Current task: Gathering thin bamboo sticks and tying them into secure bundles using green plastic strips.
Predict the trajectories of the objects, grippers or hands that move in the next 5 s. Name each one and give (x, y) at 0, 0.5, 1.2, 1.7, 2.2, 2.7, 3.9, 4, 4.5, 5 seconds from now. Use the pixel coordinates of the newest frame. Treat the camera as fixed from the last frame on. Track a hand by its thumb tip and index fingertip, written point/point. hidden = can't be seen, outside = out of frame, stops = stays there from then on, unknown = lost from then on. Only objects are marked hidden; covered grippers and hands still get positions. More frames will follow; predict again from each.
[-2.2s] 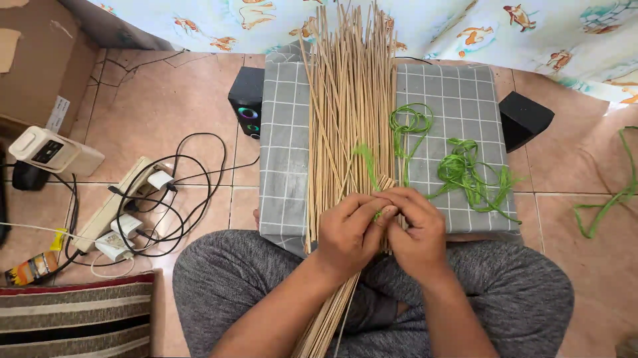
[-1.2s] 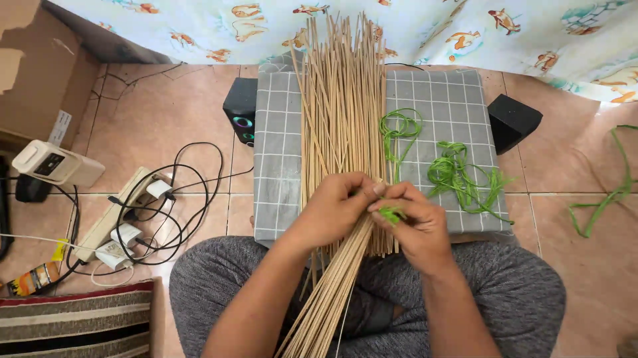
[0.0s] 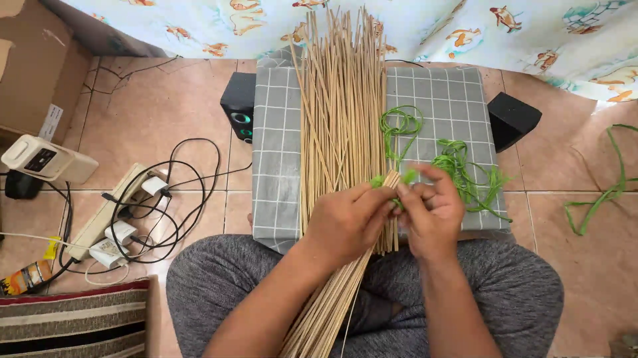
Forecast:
bundle of bamboo sticks: (332, 296) (334, 292) (330, 292) (331, 292) (327, 295) (371, 293) (340, 106) (381, 109) (512, 141) (472, 132)
green plastic strip: (394, 194) (392, 201) (383, 196) (383, 199) (374, 202) (485, 185) (387, 254) (423, 252) (528, 266) (474, 221)
left hand: (385, 198)/(393, 191) (380, 209)/(388, 214) (377, 198)/(381, 203) (377, 200)/(386, 199) (349, 181)/(354, 164) (324, 161)/(324, 129) (376, 201)/(367, 160) (381, 203)/(361, 148) (324, 165)/(305, 149) (332, 180)/(306, 163)
right hand: (404, 190)/(420, 168) (401, 204)/(410, 201) (390, 200)/(389, 196) (401, 204)/(400, 225) (400, 211)/(395, 216) (458, 221)/(459, 203) (371, 248)/(390, 189) (403, 245)/(426, 194) (528, 238)/(550, 208) (479, 199)/(487, 180)

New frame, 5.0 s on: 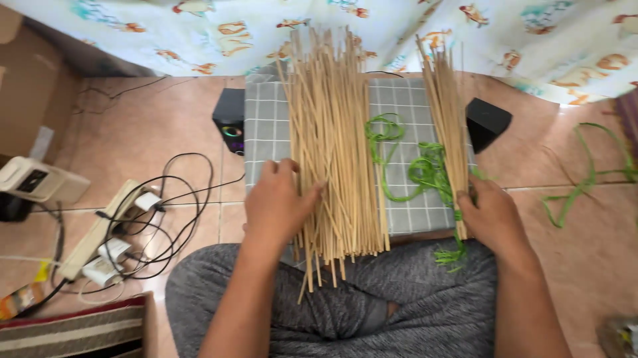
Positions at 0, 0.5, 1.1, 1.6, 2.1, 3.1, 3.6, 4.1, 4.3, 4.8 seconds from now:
bundle of bamboo sticks: hidden hidden hidden hidden hidden (302, 162) (292, 154) (306, 193) (312, 213) (309, 211)
left hand: (319, 188)/(294, 174) (316, 197)/(304, 203) (301, 159)/(279, 151) (305, 160)/(284, 157) (315, 165)/(290, 158) (306, 161)/(294, 152) (304, 163)/(290, 157) (319, 176)/(316, 173) (324, 200)/(320, 197) (333, 239)/(331, 208)
right hand: (461, 197)/(468, 179) (459, 188)/(477, 167) (347, 207)/(356, 179) (328, 210)/(329, 177) (325, 219)/(321, 195) (322, 219)/(321, 200) (325, 218)/(321, 197) (324, 217)/(324, 190) (327, 216)/(322, 190) (327, 219)/(323, 185)

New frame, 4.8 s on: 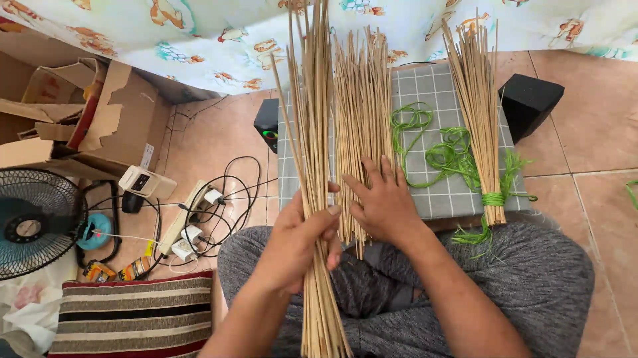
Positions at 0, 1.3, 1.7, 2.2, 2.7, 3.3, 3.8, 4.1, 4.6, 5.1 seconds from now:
bundle of bamboo sticks: (315, 189) (287, 114) (293, 105) (289, 119) (285, 122) (294, 116) (290, 119) (308, 120) (299, 118) (266, 120)
few thin bamboo sticks: hidden hidden hidden hidden hidden (403, 140) (392, 140) (383, 149) hidden hidden
left hand: (334, 212)/(337, 188) (302, 160)/(298, 147) (307, 118)/(269, 91) (309, 134)/(307, 141) (314, 129)/(296, 127) (316, 119)/(304, 123) (305, 118)/(313, 119) (321, 121)/(338, 122) (333, 130)/(332, 132) (301, 120)/(303, 113)
right hand: (353, 204)/(348, 173) (355, 149)/(351, 142) (339, 148)/(331, 146) (391, 183)/(399, 171) (391, 192)/(397, 163) (416, 177)/(412, 156) (446, 201)/(434, 174) (391, 183)/(385, 168) (353, 214)/(357, 173) (378, 180)/(394, 161)

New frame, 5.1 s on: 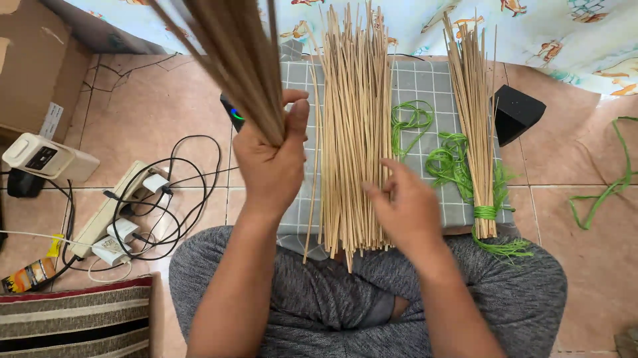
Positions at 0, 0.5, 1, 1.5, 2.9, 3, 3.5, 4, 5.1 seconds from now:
bundle of bamboo sticks: (257, 99) (289, 104) (300, 101) (277, 100) (277, 115) (288, 111) (286, 111) (266, 94) (293, 122)
green plastic strip: (410, 124) (410, 124) (410, 124) (410, 124) (410, 124) (410, 124) (410, 124) (410, 124) (385, 173)
few thin bamboo sticks: hidden (374, 143) (384, 160) (413, 148) hidden hidden hidden hidden hidden
left hand: (304, 107)/(306, 97) (314, 111)/(315, 106) (332, 122)/(331, 119) (309, 110)/(308, 110) (328, 131)/(330, 131) (335, 130)/(342, 131) (360, 152)/(352, 136) (307, 114)/(308, 106) (328, 131)/(335, 140)
right hand: (368, 182)/(383, 162) (387, 192)/(389, 165) (378, 196)/(399, 173) (418, 194)/(426, 168) (378, 187)/(357, 174) (374, 189)/(356, 171) (341, 215)/(353, 173) (428, 177)/(431, 167) (439, 223)/(434, 193)

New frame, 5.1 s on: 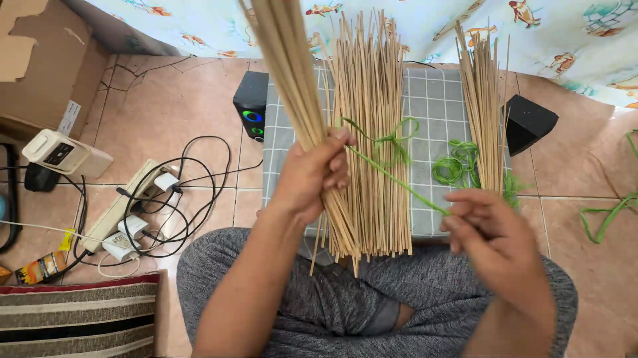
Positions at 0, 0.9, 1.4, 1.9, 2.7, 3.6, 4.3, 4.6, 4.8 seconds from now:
bundle of bamboo sticks: (309, 124) (276, 118) (251, 112) (260, 106) (260, 202) (261, 187) (193, 179) (188, 159) (193, 180)
green plastic strip: (399, 179) (614, 177) (395, 168) (387, 176) (464, 166) (384, 159) (395, 178) (398, 202) (421, 219)
left hand: (344, 135)/(349, 144) (332, 137)/(338, 147) (345, 153)/(355, 173) (351, 199)/(249, 154) (345, 228)/(352, 207) (351, 173)/(346, 174) (358, 187)/(348, 189) (354, 192)/(338, 202) (366, 201)/(364, 214)
right hand: (452, 231)/(448, 201) (579, 208)/(599, 204) (365, 232)/(357, 219) (375, 209)/(389, 209) (443, 202)/(484, 140) (394, 216)/(391, 188) (384, 223)/(371, 216) (429, 220)/(420, 207) (408, 199)/(389, 197)

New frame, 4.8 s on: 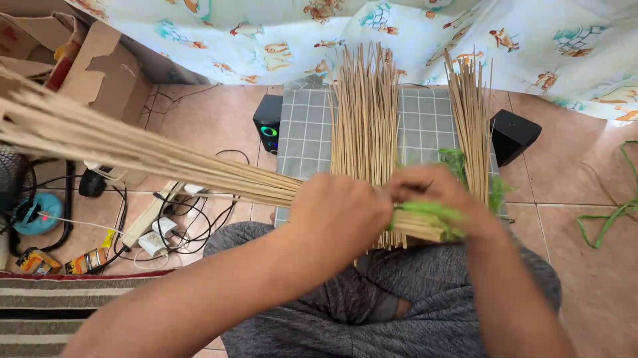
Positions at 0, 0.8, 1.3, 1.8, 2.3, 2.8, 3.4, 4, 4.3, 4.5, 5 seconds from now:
bundle of bamboo sticks: (224, 177) (225, 196) (235, 196) (247, 201) (273, 208) (281, 217) (258, 212) (332, 281) (363, 267) (368, 256) (352, 258)
green plastic strip: (409, 211) (380, 193) (386, 192) (390, 198) (399, 202) (404, 210) (402, 231) (390, 201) (408, 189) (413, 196) (398, 185)
left hand: (362, 195)/(361, 207) (351, 191)/(344, 195) (361, 185)/(354, 190) (365, 195)/(359, 196) (373, 207)/(365, 198) (383, 214)/(373, 214) (373, 222)/(371, 215) (399, 211)/(382, 202) (416, 187)/(410, 176) (407, 173)/(405, 200) (390, 171)/(393, 178)
right hand: (398, 195)/(382, 195) (381, 265)/(380, 263) (391, 249)/(382, 248) (391, 246)/(382, 241) (395, 234)/(380, 227) (414, 216)/(402, 212) (400, 193)/(397, 198) (409, 218)/(419, 235) (430, 186)/(438, 208) (436, 185)/(440, 205) (428, 190)/(413, 176)

